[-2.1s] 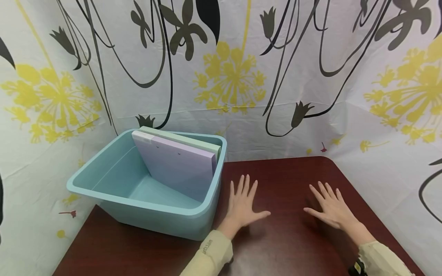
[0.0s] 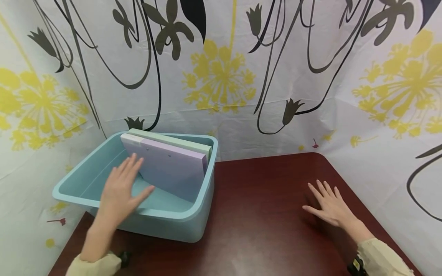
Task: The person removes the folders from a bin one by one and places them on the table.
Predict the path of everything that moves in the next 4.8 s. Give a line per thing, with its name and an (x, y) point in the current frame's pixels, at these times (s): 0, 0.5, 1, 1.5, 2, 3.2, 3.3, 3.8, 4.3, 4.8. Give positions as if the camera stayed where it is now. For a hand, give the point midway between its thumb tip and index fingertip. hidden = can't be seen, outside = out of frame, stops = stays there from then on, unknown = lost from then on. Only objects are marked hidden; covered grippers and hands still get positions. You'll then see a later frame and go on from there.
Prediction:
left hand: (152, 172) (87, 177) (77, 183) stops
right hand: (312, 196) (310, 195) (294, 188) (280, 176) (262, 166) (213, 147) (212, 146) (201, 141) (181, 144) (174, 147)

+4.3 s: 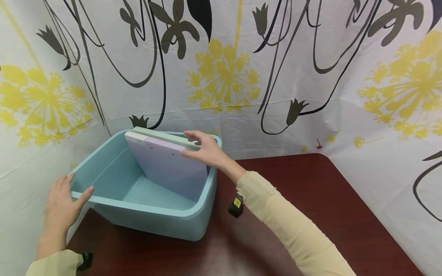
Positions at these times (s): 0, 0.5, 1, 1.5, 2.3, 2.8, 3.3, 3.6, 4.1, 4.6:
purple folder: (169, 165) (169, 165) (169, 164) (169, 165) (167, 161) (164, 150) (161, 131) (166, 120) (176, 107) (200, 97)
right hand: (186, 142) (179, 146) (179, 150) (182, 150) (184, 146) (187, 138) (200, 131) (214, 126) (233, 124) (257, 122)

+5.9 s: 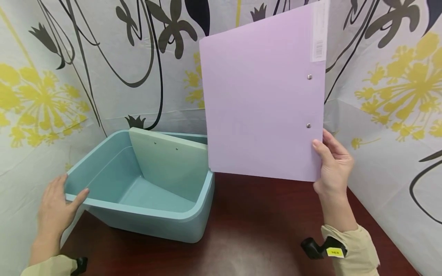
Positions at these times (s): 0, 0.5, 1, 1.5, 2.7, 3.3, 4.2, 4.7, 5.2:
purple folder: (262, 100) (276, 117) (267, 143) (263, 160) (252, 177) (252, 184) (249, 192) stops
right hand: (320, 135) (332, 147) (317, 163) (308, 172) (288, 181) (286, 184) (285, 193) (284, 195) (286, 198)

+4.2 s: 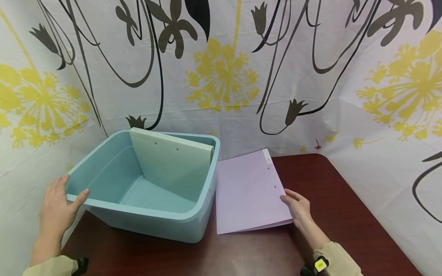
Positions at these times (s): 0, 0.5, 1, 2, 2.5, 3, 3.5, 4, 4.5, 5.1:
right hand: (286, 193) (285, 195) (287, 198) (277, 169) (262, 156) (247, 148) (234, 142) (220, 141) (210, 142) (196, 142)

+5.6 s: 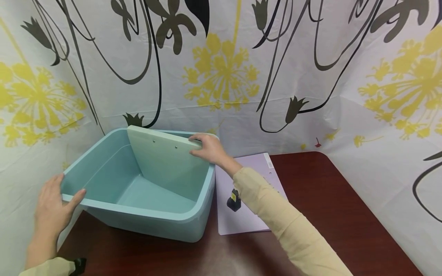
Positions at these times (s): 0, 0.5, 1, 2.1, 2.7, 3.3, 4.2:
light green folder: (170, 163) (170, 163) (163, 146) (209, 100) (261, 107) (291, 133) (300, 163)
right hand: (193, 145) (193, 145) (200, 134) (273, 130) (328, 148) (352, 166) (351, 181)

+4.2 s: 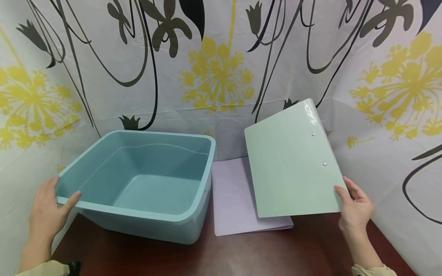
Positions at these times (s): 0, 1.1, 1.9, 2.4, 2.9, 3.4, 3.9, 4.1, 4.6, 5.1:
light green folder: (294, 163) (307, 183) (303, 185) stops
left hand: (70, 184) (70, 183) (70, 183) (70, 184) (70, 184) (70, 183) (73, 186) (95, 181) (171, 180) (226, 192)
right hand: (343, 181) (358, 190) (352, 190) (349, 193) (349, 196) (352, 194) (348, 192) (346, 191) (342, 190) (337, 191)

